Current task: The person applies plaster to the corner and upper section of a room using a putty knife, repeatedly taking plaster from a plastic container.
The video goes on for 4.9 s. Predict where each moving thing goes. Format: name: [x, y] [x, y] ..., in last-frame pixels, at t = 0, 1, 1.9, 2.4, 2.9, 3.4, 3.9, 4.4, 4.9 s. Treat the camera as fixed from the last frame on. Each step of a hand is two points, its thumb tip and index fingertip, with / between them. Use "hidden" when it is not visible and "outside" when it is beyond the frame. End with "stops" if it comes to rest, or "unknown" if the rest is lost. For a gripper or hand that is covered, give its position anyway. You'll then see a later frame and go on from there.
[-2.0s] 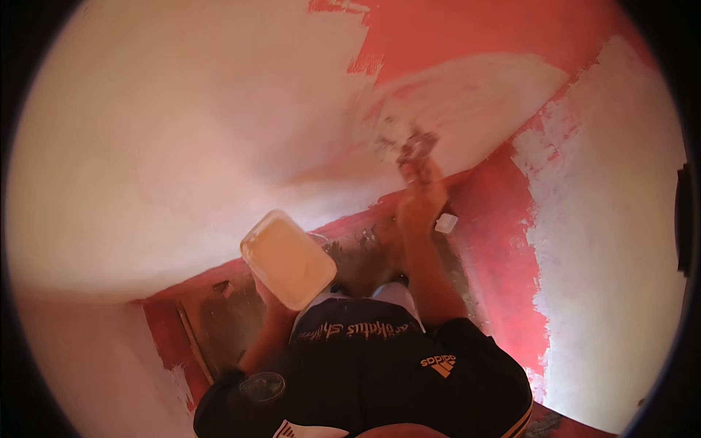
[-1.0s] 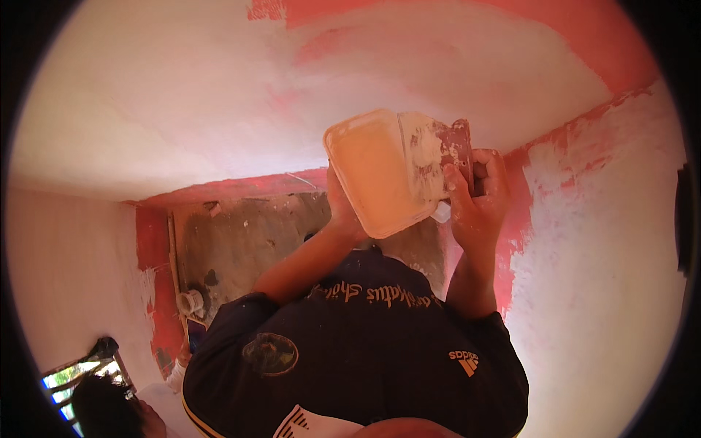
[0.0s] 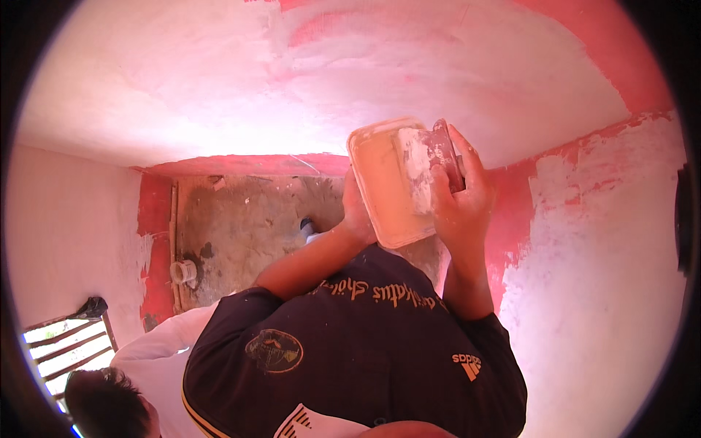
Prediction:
rectangular plastic container of plaster: [395, 182] [417, 188] [416, 184] [411, 182] [406, 176] [392, 166] [339, 171] [281, 161] [250, 159]
wide putty knife with red grip: [430, 165] [430, 176] [429, 174] [458, 178] [474, 162] [465, 140] [476, 122] [450, 89] [492, 107]
left hand: [359, 156]/[404, 142] [383, 158]/[427, 153] [389, 153]/[430, 153] [376, 156]/[421, 150] [370, 154]/[408, 147] [358, 140]/[397, 134] [308, 150]/[340, 139] [253, 146]/[280, 135] [221, 152]/[244, 137]
right hand: [444, 167]/[450, 133] [439, 181]/[443, 149] [441, 179]/[451, 144] [483, 176]/[484, 150] [488, 172]/[490, 152] [476, 152]/[483, 133] [480, 137]/[496, 128] [434, 99]/[452, 88] [469, 109]/[487, 102]

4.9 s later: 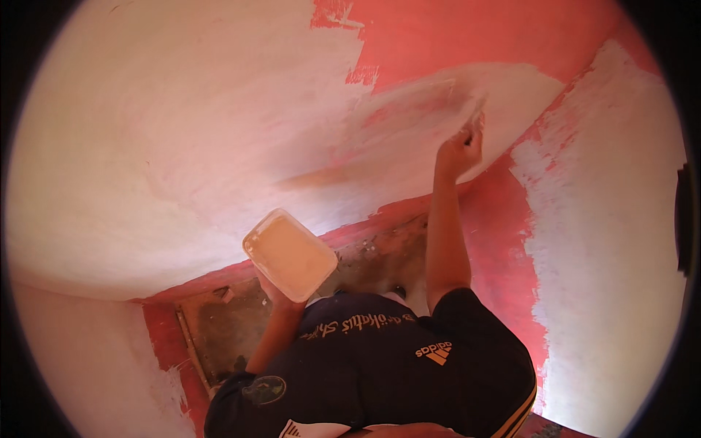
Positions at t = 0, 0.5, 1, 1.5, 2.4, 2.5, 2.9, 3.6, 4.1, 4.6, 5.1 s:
wide putty knife with red grip: [474, 118] [477, 114] [486, 119] [484, 130] [374, 129] [438, 141] [365, 143] [408, 174] [352, 165] [441, 115] [529, 115]
left hand: [258, 258]/[276, 236] [248, 261]/[264, 240] [246, 267]/[263, 242] [259, 267]/[276, 244] [254, 268]/[272, 244] [254, 268]/[271, 243] [257, 263]/[274, 242] [250, 270]/[268, 245] [250, 267]/[270, 241] [263, 264]/[273, 241] [256, 265]/[272, 240]
right hand: [460, 128]/[469, 116] [471, 129]/[474, 120] [474, 133]/[477, 123] [470, 145]/[471, 132] [393, 151]/[392, 133] [437, 143]/[437, 128] [385, 162]/[386, 144] [413, 170]/[410, 157] [366, 183]/[365, 167] [438, 135]/[446, 118] [526, 119]/[533, 112]

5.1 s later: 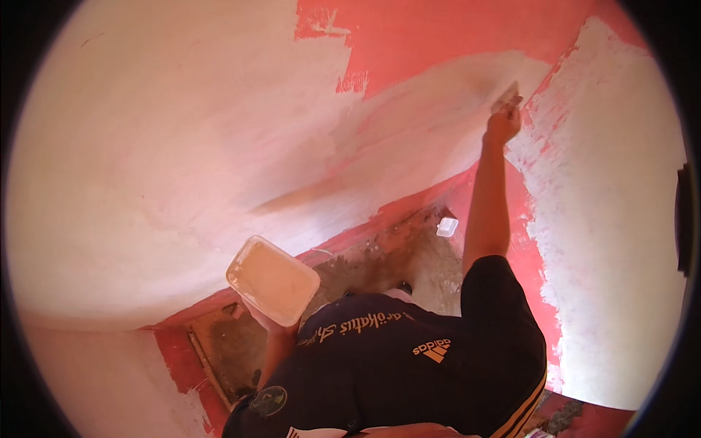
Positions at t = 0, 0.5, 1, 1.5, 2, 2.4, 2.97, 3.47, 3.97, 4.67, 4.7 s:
rectangular plastic container of plaster: [273, 280] [269, 285] [269, 283] [269, 282] [271, 282] [269, 285] [269, 283] [275, 281] [335, 262] [379, 249] [377, 250]
wide putty knife with red grip: [506, 101] [478, 102] [353, 170] [346, 176] [437, 112] [463, 115] [399, 156] [370, 138] [470, 95] [463, 115] [450, 118]
right hand: [504, 105]/[510, 97] [477, 117]/[479, 106] [374, 188]/[369, 171] [358, 191]/[354, 174] [434, 135]/[438, 120] [468, 128]/[469, 117] [398, 166]/[395, 148] [370, 162]/[372, 141] [463, 115]/[469, 97] [460, 134]/[466, 113] [460, 139]/[464, 117]

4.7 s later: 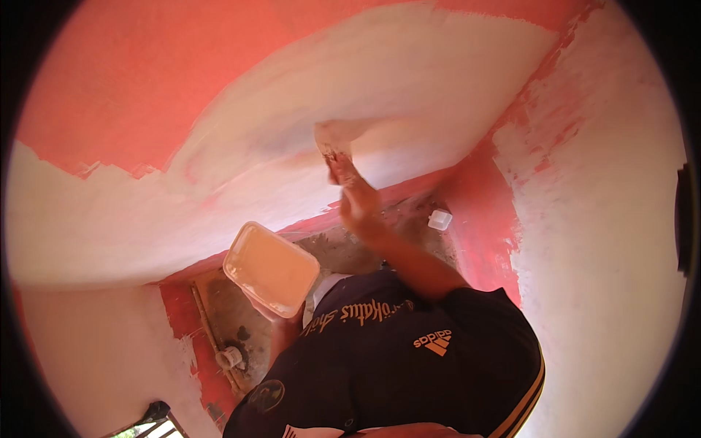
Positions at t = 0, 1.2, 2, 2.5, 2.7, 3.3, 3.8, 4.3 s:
rectangular plastic container of plaster: [272, 269] [251, 272] [253, 273] [252, 272] [252, 273] [253, 276] [259, 277] [306, 259]
wide putty knife with red grip: [336, 150] [400, 119] [305, 201] [291, 203] [405, 164] [404, 187] [396, 123] [529, 110]
left hand: [248, 287]/[262, 263] [228, 280]/[240, 261] [229, 279]/[243, 260] [232, 280]/[243, 262] [230, 283]/[243, 263] [232, 282]/[246, 266] [237, 285]/[249, 271] [279, 269]/[296, 253]
right hand: [355, 171]/[355, 146] [397, 141]/[406, 120] [331, 217]/[327, 200] [308, 223]/[301, 209] [402, 186]/[406, 170] [406, 201]/[409, 187] [398, 145]/[403, 126] [511, 124]/[521, 111]

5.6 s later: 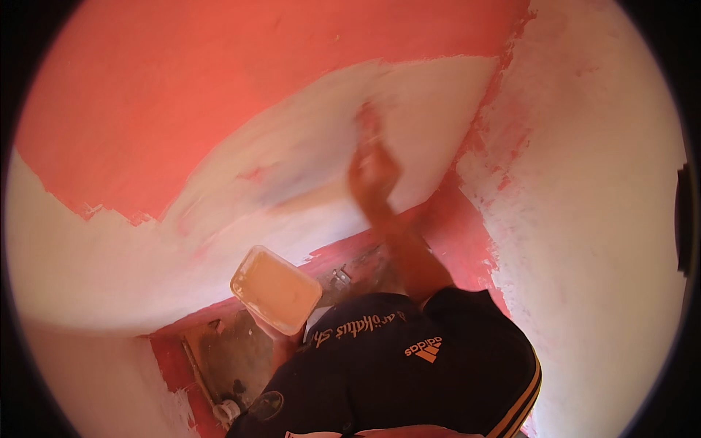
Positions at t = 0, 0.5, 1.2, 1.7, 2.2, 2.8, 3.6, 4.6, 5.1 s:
rectangular plastic container of plaster: [276, 290] [258, 294] [204, 303] [191, 304] [193, 296] [211, 286] [268, 288] [300, 289] [289, 293]
wide putty knife with red grip: [368, 116] [431, 97] [246, 189] [247, 178] [260, 243] [228, 267] [264, 285] [291, 292] [290, 275]
left hand: [247, 301]/[262, 280] [229, 305]/[243, 285] [184, 307]/[196, 291] [172, 309]/[183, 293] [177, 291]/[188, 278] [192, 277]/[205, 265] [241, 277]/[261, 260] [263, 280]/[295, 260] [257, 282]/[285, 261]
right hand: [368, 145]/[375, 113] [417, 124]/[430, 103] [256, 216]/[250, 197] [250, 209]/[252, 190] [263, 265]/[265, 249] [230, 270]/[232, 242] [262, 281]/[260, 252] [288, 274]/[279, 263] [291, 256]/[283, 241]

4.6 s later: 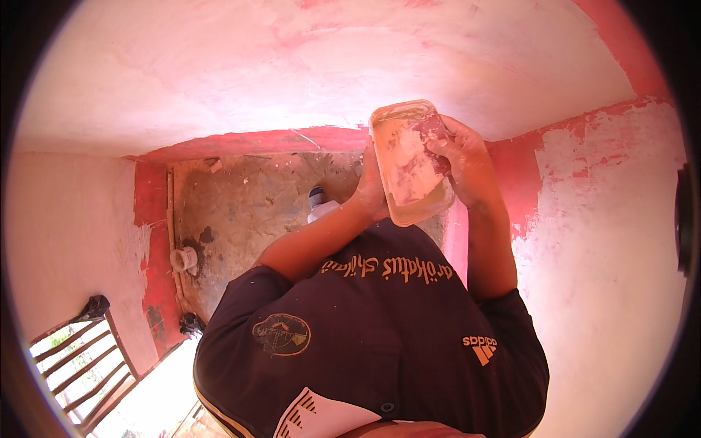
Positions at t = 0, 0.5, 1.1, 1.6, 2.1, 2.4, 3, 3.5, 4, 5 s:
rectangular plastic container of plaster: [411, 163] [399, 161] [293, 145] [218, 132] [215, 131] [213, 136] [214, 135] stops
wide putty knife with red grip: [416, 161] [439, 143] [480, 52] [344, 35] [370, 23] [489, 66] [500, 79] [352, 98] [310, 49] [559, 52]
left hand: [371, 130]/[421, 130] [363, 129]/[415, 125] [250, 140]/[288, 119] [190, 134]/[215, 115] [185, 132]/[213, 115] [185, 138]/[209, 120] [185, 136]/[212, 121] stops
right hand: [430, 142]/[419, 123] [463, 128]/[452, 107] [482, 63]/[488, 56] [337, 59]/[338, 39] [356, 44]/[372, 26] [472, 78]/[471, 75] [485, 89]/[488, 87] [360, 96]/[365, 83] [322, 71]/[326, 51] [541, 60]/[559, 52]

